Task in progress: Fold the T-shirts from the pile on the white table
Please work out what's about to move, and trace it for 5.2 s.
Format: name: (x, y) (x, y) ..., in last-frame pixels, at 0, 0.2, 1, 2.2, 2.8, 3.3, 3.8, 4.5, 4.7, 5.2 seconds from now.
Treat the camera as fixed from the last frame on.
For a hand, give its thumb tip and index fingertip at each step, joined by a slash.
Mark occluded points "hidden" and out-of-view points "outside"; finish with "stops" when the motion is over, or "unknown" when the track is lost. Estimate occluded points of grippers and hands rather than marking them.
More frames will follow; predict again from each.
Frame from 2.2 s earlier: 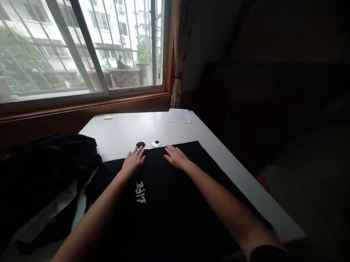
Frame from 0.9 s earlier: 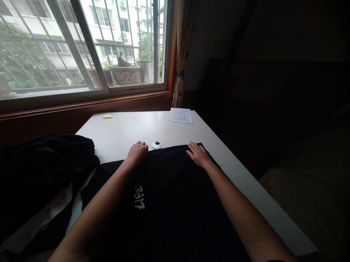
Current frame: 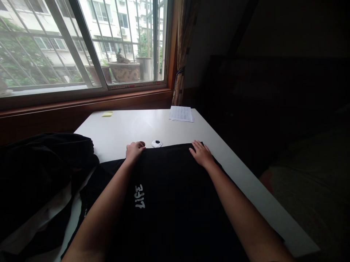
left hand: (144, 147)/(143, 149) (145, 147)/(142, 149) (145, 147)/(142, 149) (135, 149)/(134, 151) (135, 149)/(134, 150) (135, 150)/(134, 150) (144, 154)/(147, 153) (145, 155)/(149, 150) stops
right hand: (190, 149)/(192, 142) (192, 147)/(194, 142) (193, 148)/(193, 143) (194, 148)/(196, 141) (184, 148)/(182, 141) (146, 162)/(146, 152) (147, 160)/(146, 150) (179, 151)/(178, 144) (178, 150)/(178, 144) (193, 143)/(192, 139)

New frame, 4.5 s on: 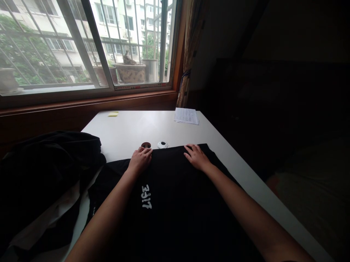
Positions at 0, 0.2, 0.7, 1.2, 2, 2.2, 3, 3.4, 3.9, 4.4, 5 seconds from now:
left hand: (151, 156)/(155, 151) (151, 156)/(154, 150) (151, 155)/(154, 150) (151, 153)/(154, 151) (151, 149)/(152, 149) (152, 149)/(152, 149) (153, 148)/(153, 149) (170, 152)/(171, 146) (175, 156)/(173, 147) (170, 155)/(166, 146) (159, 164)/(164, 153)
right hand: (185, 153)/(184, 146) (185, 152)/(184, 146) (200, 145)/(198, 141) (205, 145)/(206, 146) (206, 142)/(206, 139) (205, 141)/(204, 139) (203, 142)/(204, 143) (191, 147)/(188, 145) (196, 149)/(196, 142) (200, 147)/(201, 141) (201, 148)/(203, 141)

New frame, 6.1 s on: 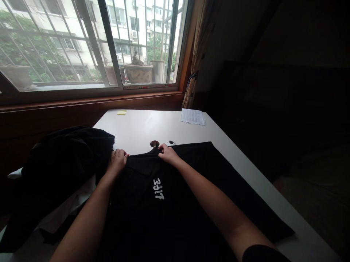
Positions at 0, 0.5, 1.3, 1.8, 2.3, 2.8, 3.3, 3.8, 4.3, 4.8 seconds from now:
left hand: (127, 155)/(126, 156) (131, 157)/(129, 158) (119, 165)/(124, 159) (118, 162)/(122, 159) (118, 162)/(122, 159) (120, 163)/(122, 160) (123, 158)/(123, 159) (123, 159)/(122, 161) stops
right hand: (160, 155)/(159, 149) (152, 148)/(156, 149) (155, 147)/(157, 144) (156, 155)/(158, 145) (148, 178)/(149, 174) (144, 178)/(146, 177) (158, 153)/(157, 149) (157, 148)/(154, 148) (156, 149)/(152, 146) (154, 149)/(153, 146)

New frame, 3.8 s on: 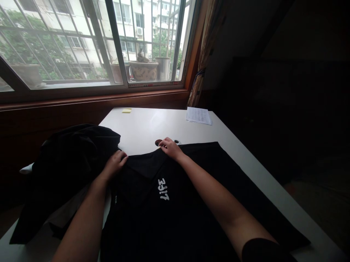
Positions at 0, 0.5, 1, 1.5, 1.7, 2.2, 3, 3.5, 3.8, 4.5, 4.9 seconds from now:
black T-shirt with white and yellow print: (190, 191) (190, 191) (190, 190) (190, 190) (191, 190) (190, 189) (190, 189) (190, 186) (190, 181) (193, 180) (193, 180)
left hand: (128, 157)/(127, 159) (126, 156)/(125, 158) (126, 158)/(127, 158) (150, 163)/(151, 153) (146, 160)/(144, 150) (135, 159)/(131, 150) (170, 157)/(172, 148) (185, 155)/(180, 146) (187, 151)/(182, 142) (165, 189)/(172, 173) outside/(130, 249)
right hand: (162, 147)/(159, 147) (161, 148)/(157, 145) (159, 148)/(158, 145) (160, 146)/(158, 143) (158, 150)/(154, 149) (166, 156)/(164, 148) (200, 150)/(199, 143) (210, 147)/(210, 141) (213, 145)/(215, 140) (239, 159)/(237, 153) (254, 194)/(250, 177)

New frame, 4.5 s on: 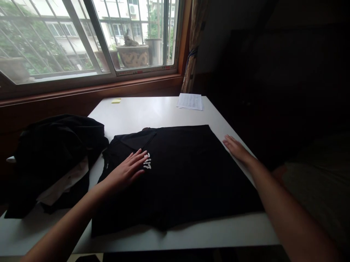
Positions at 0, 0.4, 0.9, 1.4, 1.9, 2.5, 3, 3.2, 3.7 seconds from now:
left hand: (142, 171)/(150, 157) (98, 241)/(108, 220) (93, 236)/(100, 228) (92, 230)/(92, 232) (104, 229)/(105, 220) (123, 201)/(120, 201) (124, 194)/(127, 185) (128, 209)/(136, 193) (118, 218)/(123, 197)
right hand: (224, 142)/(224, 137) (232, 173)/(231, 159) (200, 206)/(198, 204) (164, 237)/(155, 220) (159, 219)/(159, 202) (161, 217)/(152, 196) (163, 210)/(159, 192) (159, 215)/(154, 207) (165, 244)/(158, 239)

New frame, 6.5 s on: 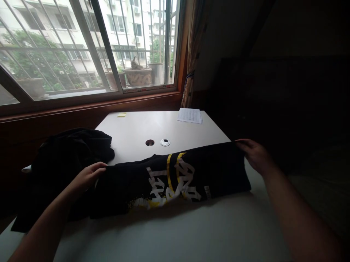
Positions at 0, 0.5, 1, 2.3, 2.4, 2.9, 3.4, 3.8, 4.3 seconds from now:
black T-shirt with white and yellow print: (172, 179) (170, 179) (169, 178) (165, 177) (165, 177) (165, 178) (168, 178) stops
left hand: (109, 169)/(109, 169) (118, 166)/(117, 166) (121, 170)/(120, 171) (118, 162)/(119, 164) (119, 162)/(118, 163) (118, 164)/(117, 165) (150, 163)/(153, 154) (159, 158)/(160, 155) (159, 155)/(159, 154)
right hand: (237, 143)/(235, 142) (212, 147)/(214, 144) (206, 145)/(206, 139) (150, 159)/(152, 157) (150, 159)/(151, 156) (175, 156)/(178, 154) (211, 154)/(213, 154) (214, 160)/(218, 160) (216, 153)/(217, 151)

